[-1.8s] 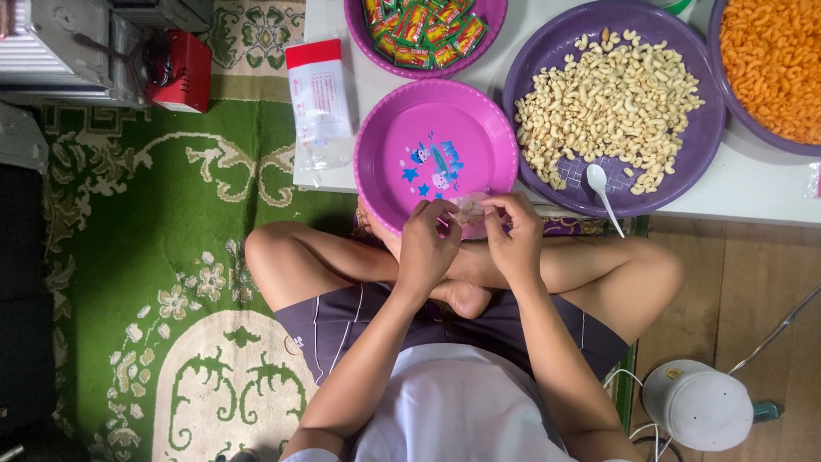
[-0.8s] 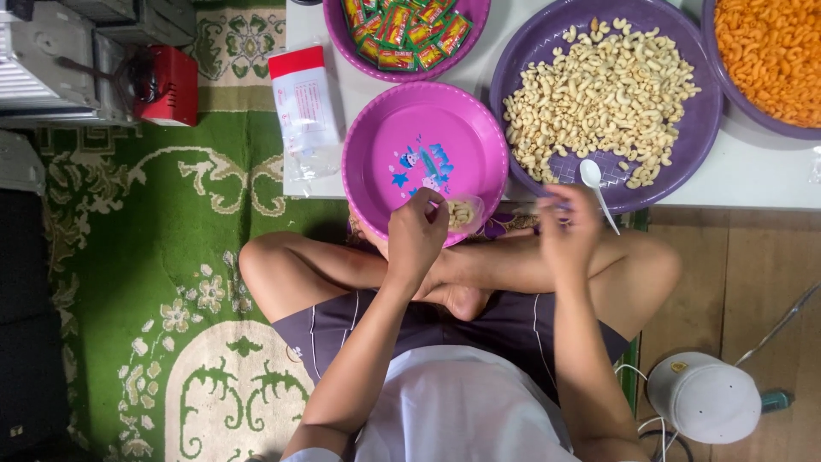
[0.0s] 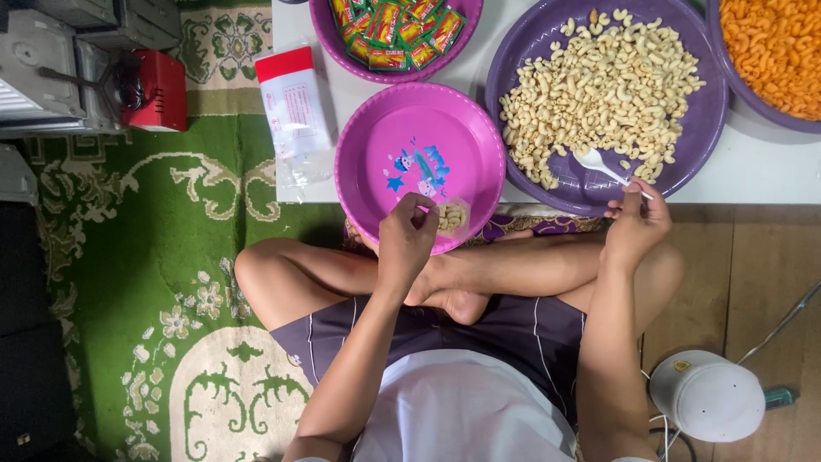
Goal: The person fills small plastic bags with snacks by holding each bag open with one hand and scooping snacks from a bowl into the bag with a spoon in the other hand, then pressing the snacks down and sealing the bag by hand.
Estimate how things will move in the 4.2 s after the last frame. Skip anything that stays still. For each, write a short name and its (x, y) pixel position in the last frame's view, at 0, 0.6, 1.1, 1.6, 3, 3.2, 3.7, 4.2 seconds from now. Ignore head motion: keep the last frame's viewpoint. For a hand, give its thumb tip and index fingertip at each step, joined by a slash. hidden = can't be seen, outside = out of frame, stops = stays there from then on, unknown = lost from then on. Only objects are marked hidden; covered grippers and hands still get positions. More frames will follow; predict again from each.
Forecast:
small clear plastic bag of cashews: (450, 216) (448, 217) (447, 220) (449, 220) (440, 224) (432, 229) (441, 249) (463, 258)
white plastic spoon: (608, 171) (597, 189) (494, 219) (463, 227) (584, 184) stops
left hand: (432, 214)/(434, 210) (431, 215)/(432, 209) (432, 218)/(432, 214) (429, 217)/(432, 214) (423, 223)/(427, 219) (447, 242)/(403, 190) (446, 265)/(430, 245) (470, 271)/(454, 248)
right hand: (632, 187)/(633, 178) (639, 204)/(637, 195) (523, 228)/(513, 223) (487, 225)/(476, 223) (451, 235)/(443, 213) (448, 227)/(444, 225) (513, 226)/(515, 224) (494, 235)/(491, 231)

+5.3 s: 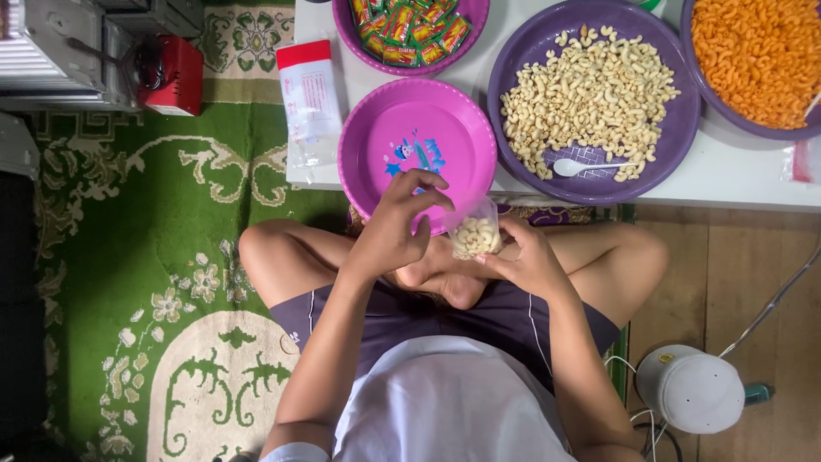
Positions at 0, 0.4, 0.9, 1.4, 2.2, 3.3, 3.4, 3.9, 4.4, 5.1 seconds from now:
small clear plastic bag of cashews: (475, 231) (478, 231) (476, 232) (475, 232) (459, 198) (444, 200) (445, 202) (448, 197) stops
left hand: (427, 219)/(449, 212) (428, 209)/(440, 204) (431, 230)/(449, 208) (452, 227)/(452, 201) (446, 201)/(448, 189) (435, 199)/(420, 174) (434, 204)/(420, 174) (439, 215)/(442, 170) (428, 209)/(420, 194) (428, 202)/(427, 194)
right hand: (478, 260)/(487, 228) (482, 261)/(490, 230) (478, 259)/(483, 228) (475, 261)/(482, 229) (451, 222)/(460, 185) (462, 196)/(457, 186) (460, 196)/(457, 186) (462, 194)/(459, 185) (461, 192)/(462, 184) (595, 190)/(595, 185)

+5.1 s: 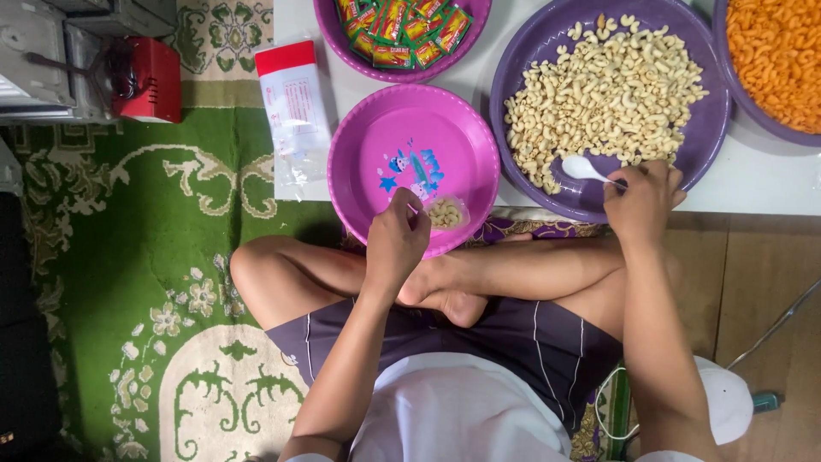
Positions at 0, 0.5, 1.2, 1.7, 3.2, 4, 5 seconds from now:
white plastic spoon: (595, 175) (606, 173) (603, 180) (600, 177) (478, 206) (459, 218) (609, 203)
right hand: (611, 187)/(611, 182) (620, 187)/(622, 179) (615, 194)/(617, 188) (610, 190)/(610, 183) (504, 216)/(495, 207) (463, 215)/(457, 215) (637, 204)/(634, 199)

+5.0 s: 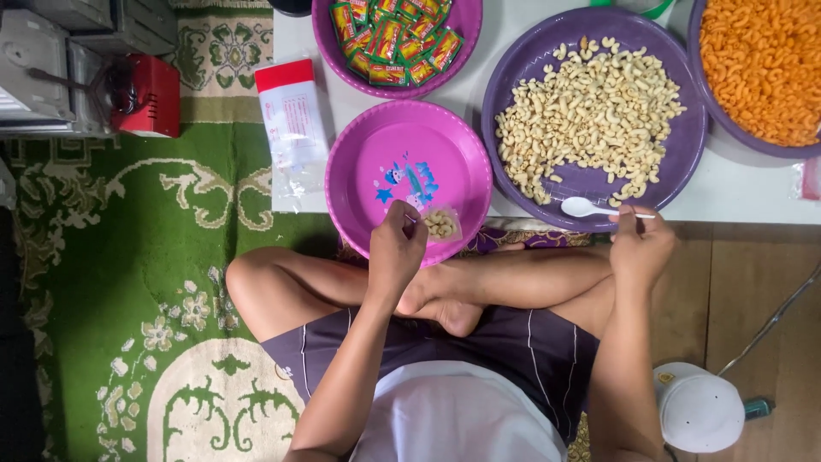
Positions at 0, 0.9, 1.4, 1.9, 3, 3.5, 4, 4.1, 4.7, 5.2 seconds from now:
small clear plastic bag of cashews: (440, 225) (441, 226) (441, 221) (440, 223) (476, 280) (465, 281) (464, 274) (461, 276) (458, 277) (450, 263)
white plastic spoon: (599, 210) (587, 209) (554, 205) (467, 225) (585, 198) stops
left hand: (419, 227)/(416, 222) (421, 228)/(419, 223) (419, 228)/(416, 223) (419, 223)/(415, 219) (456, 280)/(455, 270) (488, 318)/(472, 256) (482, 316)/(463, 259) (480, 316)/(460, 255) (477, 309)/(457, 255) (476, 293)/(448, 234)
right hand: (626, 212)/(623, 208) (619, 216)/(611, 210) (602, 203)/(593, 201) (482, 227)/(473, 224) (474, 288)/(499, 225) (491, 275)/(488, 271) (515, 263)/(518, 263) (515, 262)/(515, 263) (482, 270)/(483, 263) (458, 308)/(466, 259)

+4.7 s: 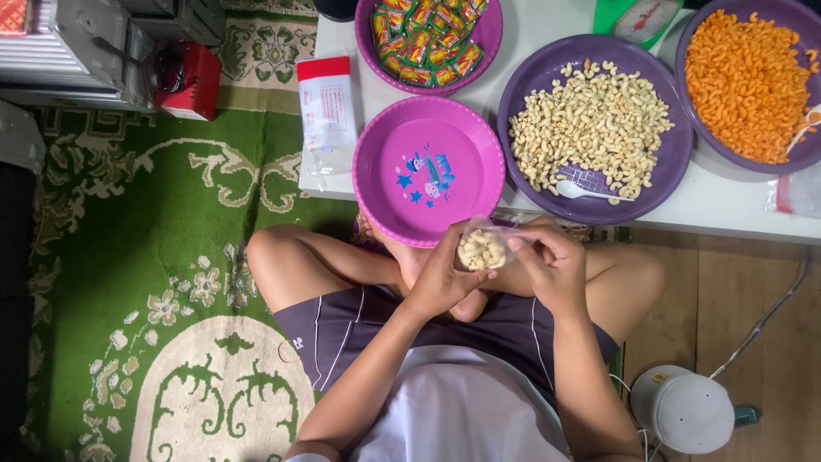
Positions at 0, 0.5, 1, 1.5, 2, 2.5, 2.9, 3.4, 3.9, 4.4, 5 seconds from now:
small clear plastic bag of cashews: (485, 248) (477, 236) (486, 245) (483, 247) (482, 254) (477, 247) (467, 220) (452, 208) stops
left hand: (500, 278)/(485, 228) (501, 262)/(476, 212) (454, 202)/(461, 201) (446, 222)/(446, 221) (461, 239)/(463, 221) (450, 259)/(452, 239) (447, 226)/(450, 209) (447, 216)/(446, 205) (433, 216)/(429, 214) stops
right hand: (508, 240)/(508, 236) (480, 284)/(488, 239) (486, 276)/(497, 246) (484, 278)/(495, 250) (482, 279)/(491, 248) (477, 259)/(484, 228) (470, 222)/(471, 192) (482, 210)/(488, 186) (459, 213)/(461, 206) (597, 206)/(594, 198) (612, 211)/(607, 204)

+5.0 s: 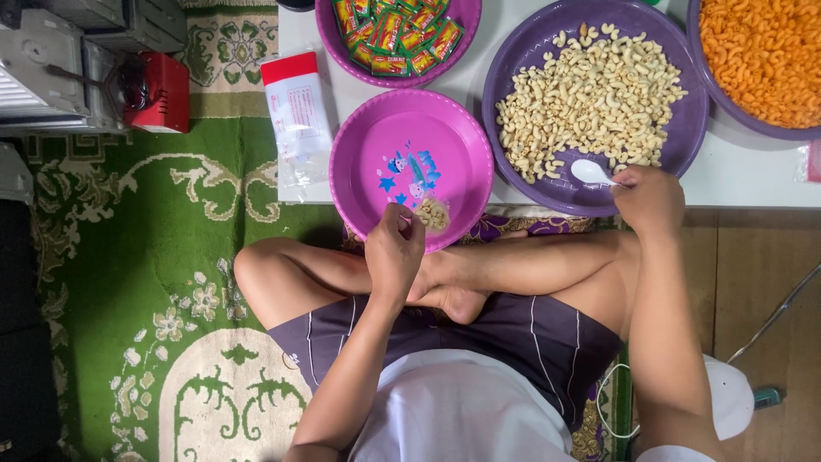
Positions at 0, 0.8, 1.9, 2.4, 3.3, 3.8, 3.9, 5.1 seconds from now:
white plastic spoon: (603, 177) (579, 175) (444, 223) (452, 216) (461, 222) (453, 219) (452, 219) (594, 188)
right hand: (620, 190)/(616, 180) (593, 189)/(592, 179) (468, 231)/(454, 222) (470, 212)/(464, 217) (476, 213)/(470, 219) (469, 212)/(463, 214) (468, 212)/(461, 215) (622, 189)/(614, 186)

